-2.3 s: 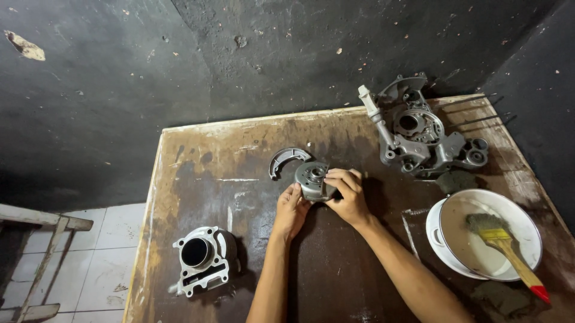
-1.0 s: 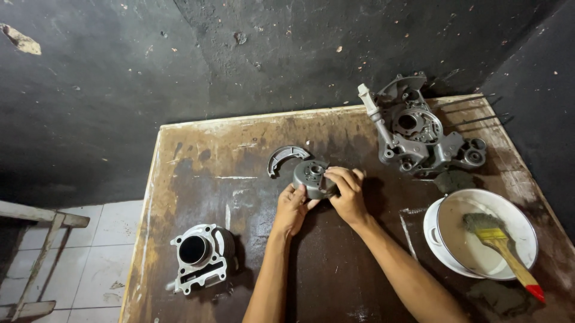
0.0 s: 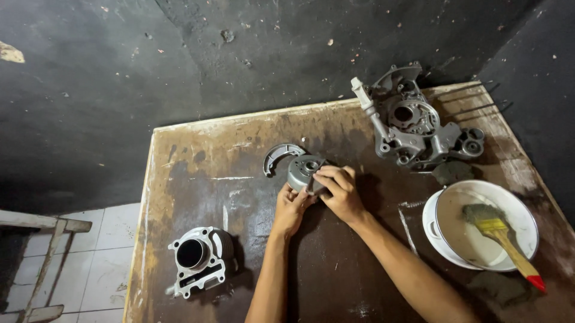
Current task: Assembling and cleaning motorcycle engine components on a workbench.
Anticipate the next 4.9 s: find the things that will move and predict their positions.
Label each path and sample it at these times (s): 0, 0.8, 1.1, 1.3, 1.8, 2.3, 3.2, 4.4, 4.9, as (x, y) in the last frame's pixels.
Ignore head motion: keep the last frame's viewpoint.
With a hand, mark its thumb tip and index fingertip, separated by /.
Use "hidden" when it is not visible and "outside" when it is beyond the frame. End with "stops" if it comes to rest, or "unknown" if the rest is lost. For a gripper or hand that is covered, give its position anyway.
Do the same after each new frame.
dark piece of sandpaper: (315, 180) (322, 178) (320, 177) (319, 179) (317, 179) (322, 168) (318, 181) (327, 178) (324, 180)
right hand: (320, 190)/(316, 175) (319, 185)/(323, 171) (320, 186)/(321, 172) (322, 185)/(320, 175) (318, 189)/(318, 174) (319, 185)/(325, 165) (322, 186)/(322, 175) (314, 190)/(327, 170) (317, 185)/(326, 172)

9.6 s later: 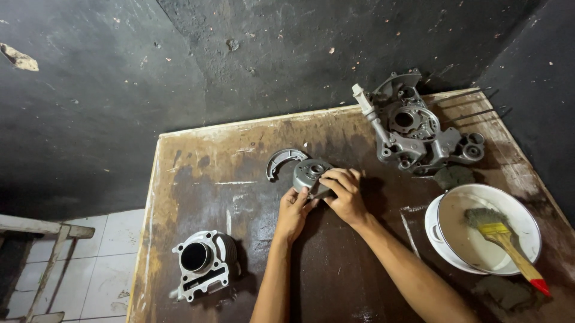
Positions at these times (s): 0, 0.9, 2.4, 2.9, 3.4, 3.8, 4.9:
dark piece of sandpaper: (320, 187) (493, 179) (455, 230) (466, 228) (492, 235) (502, 220) (359, 165)
right hand: (321, 192)/(321, 180) (491, 192)/(499, 187) (462, 243)/(448, 227) (473, 240)/(468, 223) (490, 235)/(492, 225) (495, 230)/(512, 230) (364, 165)/(361, 162)

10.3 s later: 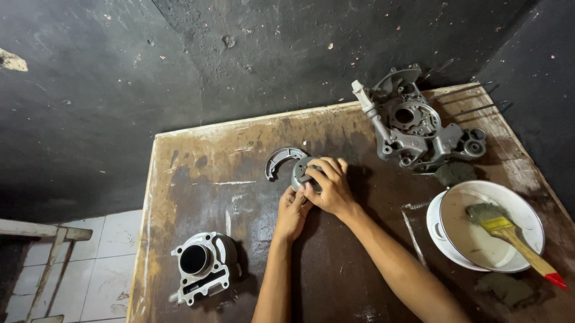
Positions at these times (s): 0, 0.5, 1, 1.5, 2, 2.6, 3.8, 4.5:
right hand: (304, 185)/(308, 172) (304, 185)/(308, 171) (304, 185)/(306, 171) (304, 185)/(308, 173) (303, 183)/(309, 169) (304, 183)/(317, 164) (304, 184)/(306, 169) (302, 186)/(305, 175)

